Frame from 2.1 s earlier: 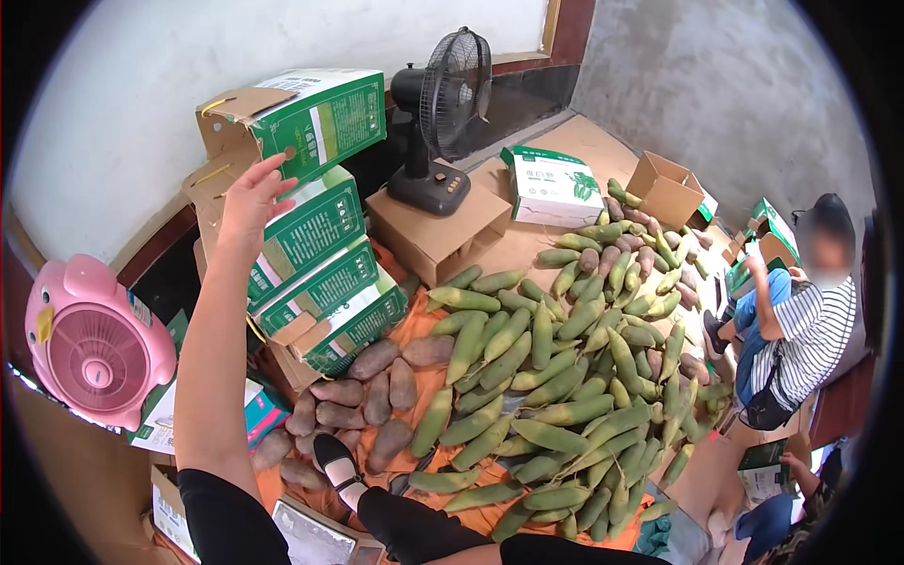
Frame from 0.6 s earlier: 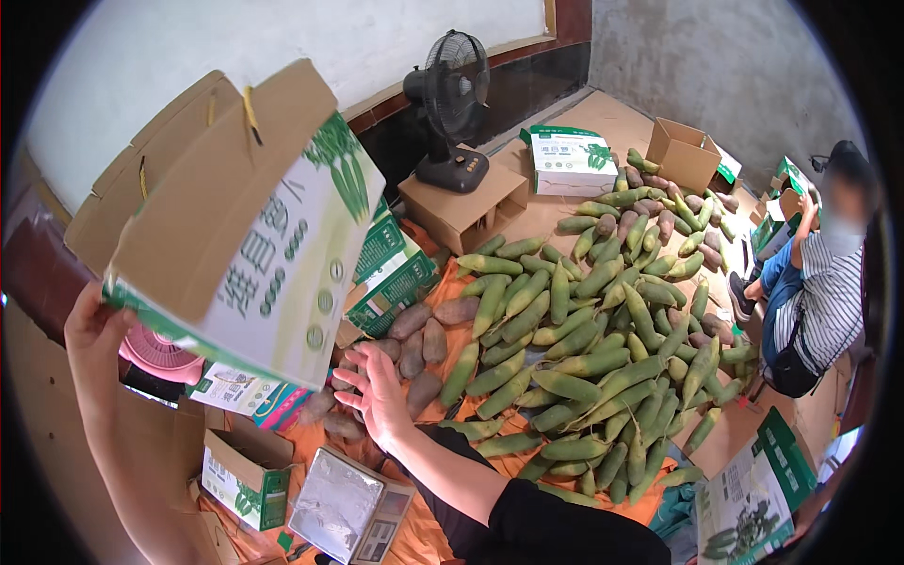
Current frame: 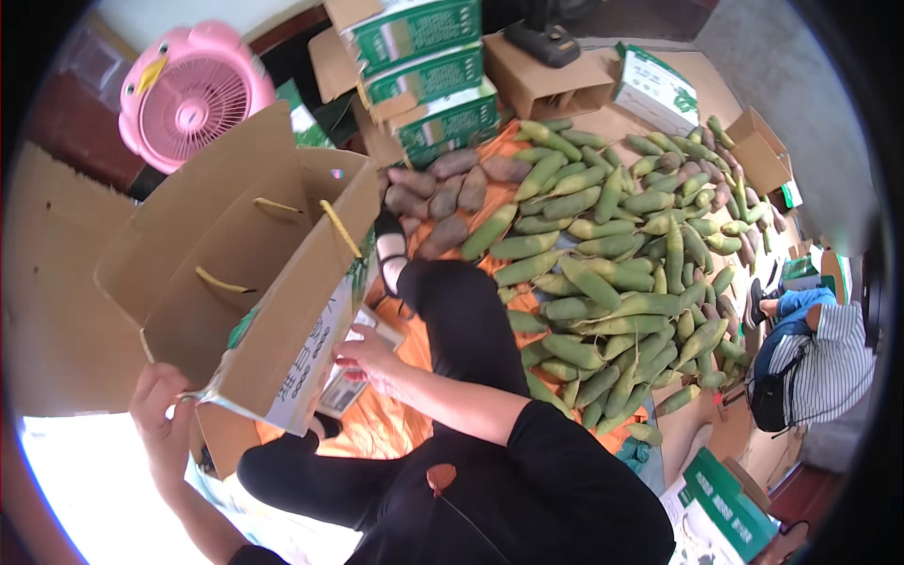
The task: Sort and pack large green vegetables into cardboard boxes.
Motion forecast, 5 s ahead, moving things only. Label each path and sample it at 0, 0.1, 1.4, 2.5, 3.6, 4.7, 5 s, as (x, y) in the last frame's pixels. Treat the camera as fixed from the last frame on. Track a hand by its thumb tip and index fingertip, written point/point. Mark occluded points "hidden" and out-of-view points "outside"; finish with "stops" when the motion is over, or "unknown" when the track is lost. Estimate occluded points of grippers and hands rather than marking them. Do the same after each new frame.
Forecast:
green and white cardboard box with yellow handles: (254, 275) (262, 294) (269, 353) (280, 354) (260, 345) (276, 340) (276, 340)
green radish: (589, 282) (589, 282) (589, 282) (581, 278) (262, 343) (310, 328) (310, 328)
left hand: (186, 404)/(182, 394) (208, 412)/(208, 403) (301, 395)/(292, 381) (298, 401)/(296, 394) (297, 391)/(295, 385) (377, 433)/(371, 421) (436, 467)/(451, 474)
right hand: (332, 344)/(346, 328) (331, 355)/(347, 336) (367, 350)/(361, 342) (596, 304)/(609, 283) (289, 329)/(284, 322) (529, 380)/(530, 377) (535, 389)/(538, 388)

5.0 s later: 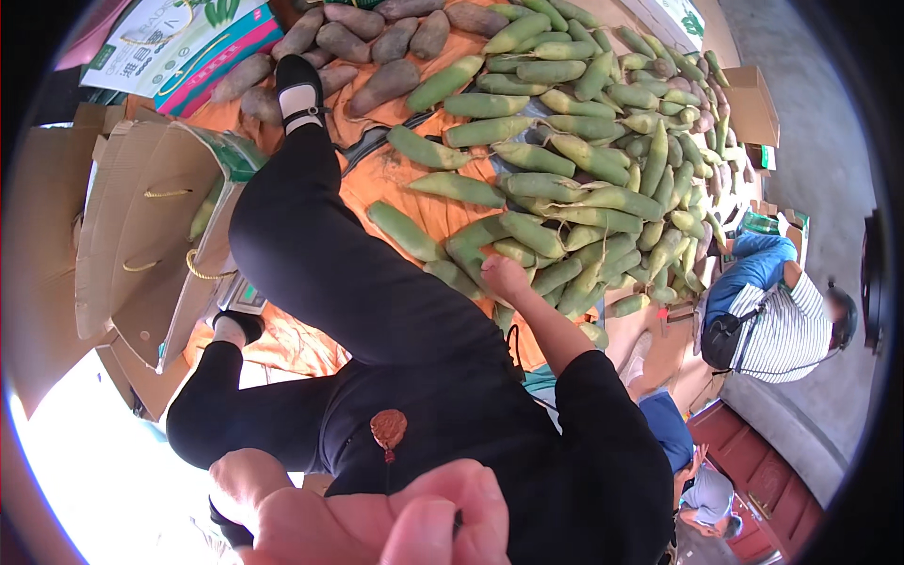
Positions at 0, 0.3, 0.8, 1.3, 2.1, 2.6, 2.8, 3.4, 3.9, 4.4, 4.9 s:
green and white cardboard box with yellow handles: (162, 233) (162, 233) (162, 233) (162, 233) (132, 253) (155, 231) (173, 232) (168, 212) (150, 222) (147, 235) (144, 237)
green radish: (533, 234) (542, 243) (518, 225) (487, 149) hidden hidden hidden hidden hidden hidden hidden
left hand: (428, 484)/(474, 516) (471, 467)/(486, 506) (232, 343)/(219, 326) (204, 310)/(179, 289) (194, 310)/(185, 302) (186, 298)/(178, 292) (184, 305)/(172, 293) (187, 301)/(179, 299) (191, 300)/(184, 295) stops
right hand: (481, 271)/(483, 270) (498, 239)/(502, 228) (517, 231)/(517, 217) (487, 160)/(511, 120) (149, 308)/(144, 286) (413, 141)/(418, 134) (460, 194)/(463, 192) (400, 213)/(403, 208) (389, 242)/(390, 233) (399, 247)/(401, 235) (425, 248)/(422, 242)

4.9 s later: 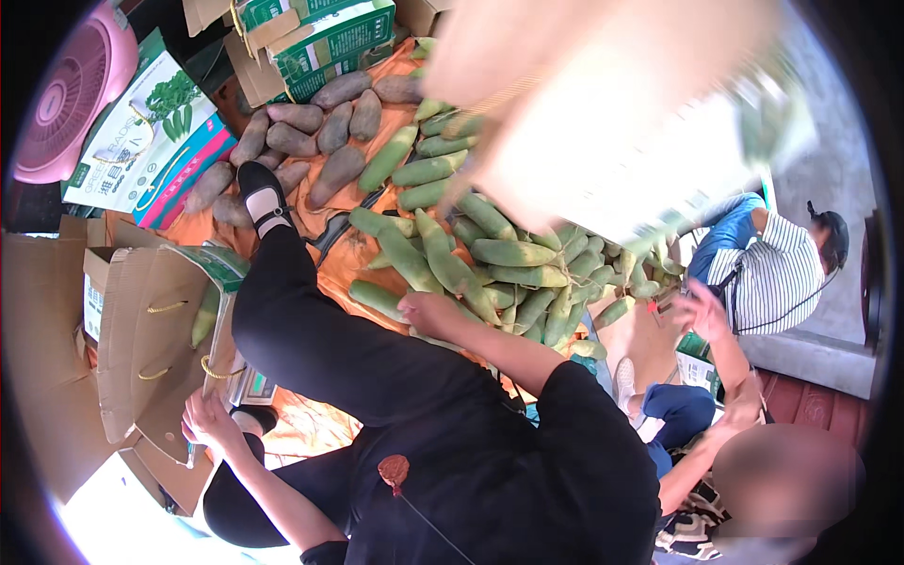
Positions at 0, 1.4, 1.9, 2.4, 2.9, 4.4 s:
green radish: hidden (534, 225) (527, 218) (380, 175) (166, 371) (232, 320)
green radish: hidden hidden (437, 255) (437, 255) (437, 255) (442, 236)
left hand: (210, 393)/(203, 390) (218, 402)/(209, 392) (227, 398)/(222, 393) stops
right hand: (408, 313)/(404, 308) (545, 276)/(548, 245) (529, 267)/(529, 239) (416, 201)/(403, 155) (181, 358)/(171, 342) (441, 250)/(456, 242)

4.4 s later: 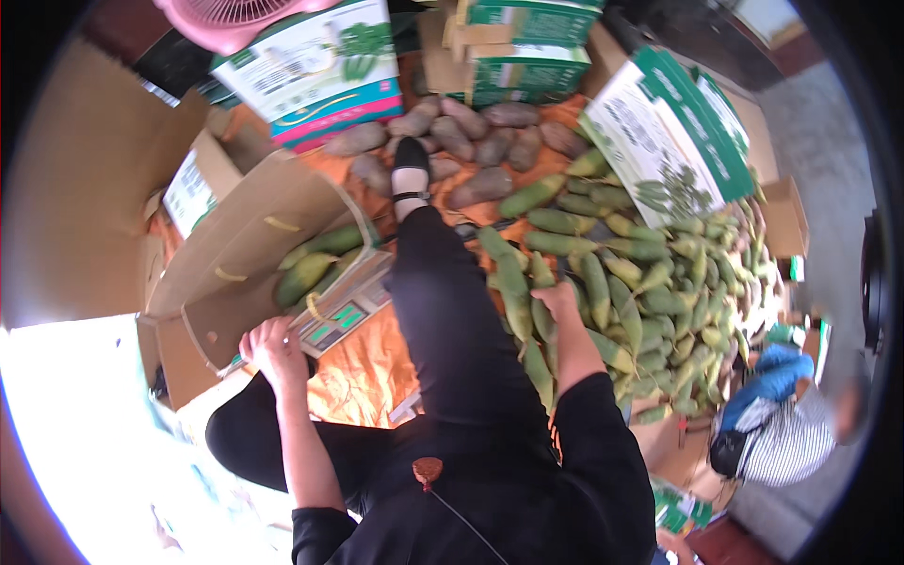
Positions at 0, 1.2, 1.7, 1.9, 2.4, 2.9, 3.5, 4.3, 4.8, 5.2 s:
green radish: (542, 282) (273, 277) (318, 233) stops
green radish: hidden hidden hidden hidden hidden hidden (656, 302) (509, 139) (236, 279) (266, 278)
left hand: (297, 329)/(294, 320) (298, 332)/(296, 327) (289, 330)/(288, 324) (286, 329)/(285, 318) (283, 327)/(279, 316) (280, 326)/(270, 319) (280, 328)/(271, 320) (295, 330)/(293, 322) stops
right hand: (538, 294)/(551, 293) (281, 284)/(258, 264) (246, 304)/(241, 285) (359, 249)/(358, 220) (599, 298)/(602, 299) (615, 286)/(621, 290) (667, 282)/(663, 283) (678, 88)/(643, 91) (231, 222)/(231, 233) (321, 180)/(315, 167)

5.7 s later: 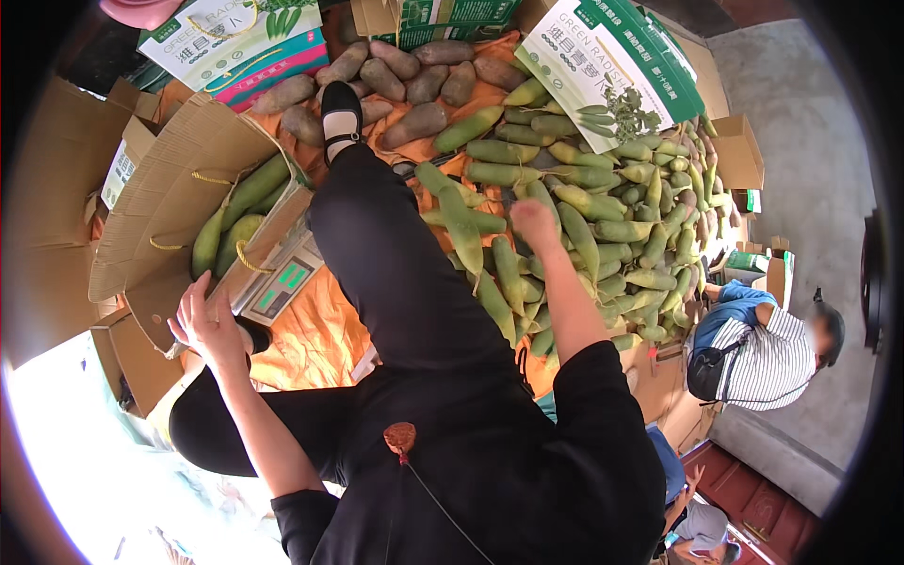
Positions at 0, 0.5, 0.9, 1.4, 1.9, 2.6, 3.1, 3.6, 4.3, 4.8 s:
green radish: (507, 271) (509, 261) (508, 257) (453, 115) (159, 263) (207, 265) hidden hidden hidden hidden
left hand: (218, 296)/(206, 276) (185, 323)/(171, 300) (202, 325)/(187, 301) (206, 323)/(199, 304) (201, 329)/(196, 312) (188, 321)/(183, 303) (173, 313)/(170, 302) (172, 313)/(169, 301) (182, 303)/(178, 294) (187, 308)/(183, 299)
right hand: (512, 220)/(512, 212) (511, 280)/(526, 261) (504, 278)/(519, 261) (465, 149)/(478, 105) (172, 242)/(163, 231) (492, 168)/(497, 166) (491, 274)/(497, 272) (540, 262)/(541, 262) (587, 270)/(601, 264) (577, 254)/(580, 262)

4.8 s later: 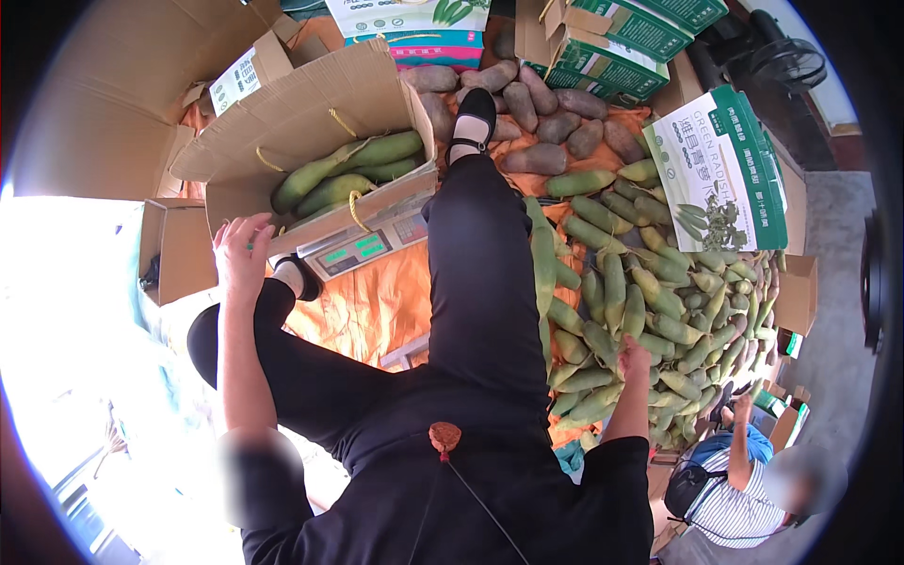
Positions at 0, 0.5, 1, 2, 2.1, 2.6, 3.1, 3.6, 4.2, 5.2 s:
green radish: (634, 314) (576, 154) (318, 160) (338, 191) stops
green radish: (544, 268) (544, 268) (544, 268) (544, 268) (544, 268) (544, 268) (544, 268) (544, 268) (544, 268) (582, 266)
left hand: (267, 229)/(266, 219) (272, 236)/(272, 224) (267, 237)/(265, 226) (261, 231)/(261, 218) (253, 234)/(252, 220) (249, 230)/(250, 218) (245, 229)/(246, 218) (244, 232)/(245, 218) (236, 229)/(238, 215) (244, 223)/(243, 207)
right hand: (627, 335)/(627, 343) (611, 220)/(610, 206) (381, 132)/(383, 85) (547, 323)/(547, 325) (542, 324)/(543, 328) (533, 338)/(537, 335) (535, 328)/(538, 327) (556, 311)/(561, 303) (558, 263)/(565, 256) (575, 270)/(590, 258)

